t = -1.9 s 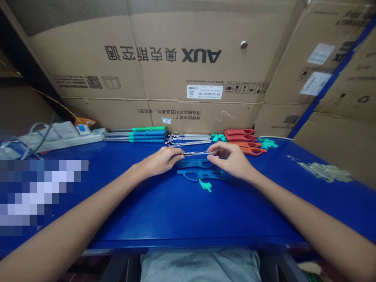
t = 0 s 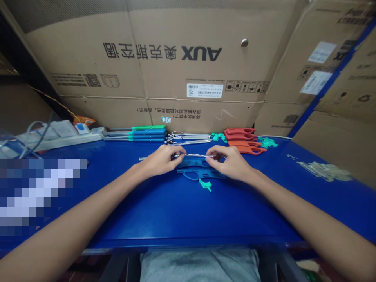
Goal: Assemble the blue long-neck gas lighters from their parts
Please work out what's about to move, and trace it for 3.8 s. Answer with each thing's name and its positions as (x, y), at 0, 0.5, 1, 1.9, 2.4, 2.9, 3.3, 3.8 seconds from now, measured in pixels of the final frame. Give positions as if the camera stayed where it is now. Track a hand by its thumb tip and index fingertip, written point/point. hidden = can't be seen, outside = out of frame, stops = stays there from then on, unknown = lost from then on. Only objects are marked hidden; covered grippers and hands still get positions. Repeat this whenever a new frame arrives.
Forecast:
metal lighter neck tube with white wires: (184, 155) (185, 158) (188, 161) (190, 160) (192, 160) (192, 161) stops
left hand: (184, 156)/(187, 156) (189, 162)/(191, 156) (194, 164)/(196, 163) (189, 161)/(191, 164) (191, 164)/(192, 164) (190, 162)/(191, 164) (189, 161)/(187, 166) (189, 162)/(186, 167)
right hand: (207, 158)/(207, 159) (205, 162)/(204, 161) (202, 164)/(201, 163) (203, 169)/(200, 160) (204, 166)/(201, 162) (204, 168)/(201, 160) (209, 186)/(214, 180) (209, 184)/(206, 183)

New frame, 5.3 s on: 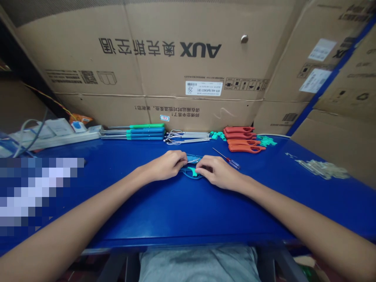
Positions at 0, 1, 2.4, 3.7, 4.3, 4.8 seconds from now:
metal lighter neck tube with white wires: (189, 162) (190, 163) (191, 164) (195, 167) stops
left hand: (185, 161)/(184, 167) (188, 164)/(185, 170) (190, 165)/(186, 170) (194, 169)/(194, 171) (190, 165)/(194, 169) (190, 169)/(194, 170)
right hand: (196, 170)/(197, 173) (202, 171)/(200, 175) (207, 172)/(195, 172) (215, 174)/(208, 175) (213, 172)/(205, 173) (212, 170)/(204, 171)

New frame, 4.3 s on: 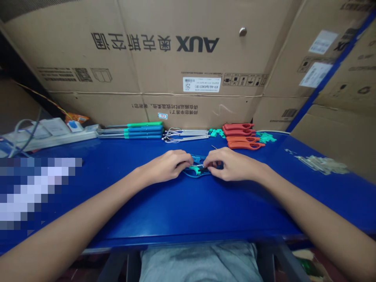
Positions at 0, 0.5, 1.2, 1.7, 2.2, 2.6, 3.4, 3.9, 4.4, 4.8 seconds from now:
metal lighter neck tube with white wires: (194, 165) (195, 165) (195, 165) (194, 164) (194, 164) (194, 164) (189, 166) (189, 166) (189, 165) (182, 165)
right hand: (212, 169)/(203, 171) (210, 168)/(203, 169) (210, 166)/(205, 170) (212, 167)/(206, 171) (212, 171)/(204, 171) (211, 169)/(205, 170) (207, 171)/(204, 173) (205, 172)/(200, 172) (204, 175)/(201, 172) (205, 177)/(201, 176)

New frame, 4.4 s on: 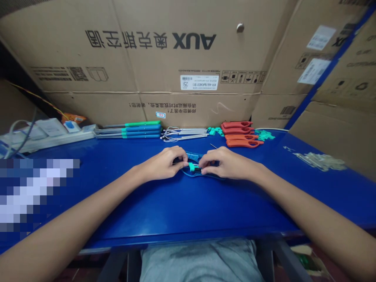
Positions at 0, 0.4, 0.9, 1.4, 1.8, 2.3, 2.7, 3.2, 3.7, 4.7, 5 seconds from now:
metal lighter neck tube with white wires: (187, 164) (180, 164) (178, 165) (179, 165) (179, 165) (179, 166) (179, 167) (181, 167) (180, 168) (176, 169) (174, 170)
green plastic trigger: (192, 167) (194, 168) (194, 169) (196, 169) (197, 168) (196, 167) (194, 167) (199, 172) stops
left hand: (187, 163)/(186, 165) (189, 165)/(187, 167) (191, 165)/(189, 168) (193, 165)/(191, 169) (195, 166)/(193, 169) (186, 167)/(188, 169) (187, 167)/(189, 170) (188, 169)/(190, 170) (187, 168)/(192, 170) (182, 179)/(184, 170) (173, 174)/(175, 172)
right hand: (202, 173)/(199, 171) (203, 175)/(199, 175) (206, 176)/(202, 176) (208, 175)/(200, 173) (195, 174)/(198, 171) (197, 170)/(201, 172) (197, 166)/(197, 169) (198, 168)/(198, 171) (198, 164)/(200, 166) (202, 178)/(198, 173) (203, 178)/(199, 173)

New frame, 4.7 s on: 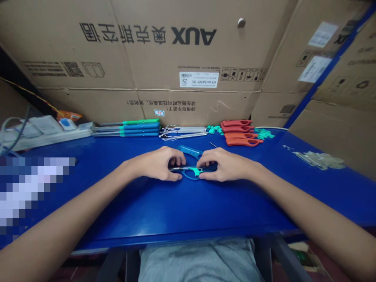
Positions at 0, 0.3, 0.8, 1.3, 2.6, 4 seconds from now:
left hand: (181, 178)/(183, 169) (172, 173)/(174, 171) (174, 170)/(178, 173) (176, 168)/(181, 172) stops

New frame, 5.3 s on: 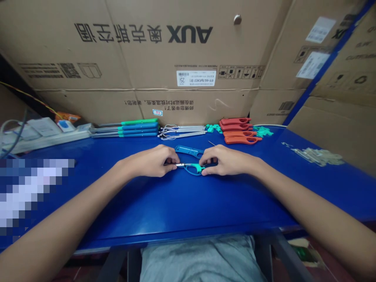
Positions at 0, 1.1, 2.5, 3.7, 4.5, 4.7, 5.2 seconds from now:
left hand: (177, 168)/(180, 168) (181, 165)/(188, 164) (183, 164)/(185, 168) (183, 163)/(183, 160) (180, 169)/(181, 169) (179, 170)/(182, 168) (195, 177)/(196, 164)
right hand: (203, 175)/(201, 170) (202, 175)/(201, 170) (201, 176)/(200, 170) (202, 166)/(200, 164) (200, 171)/(198, 166) (200, 171)/(198, 168) (222, 144)/(214, 144)

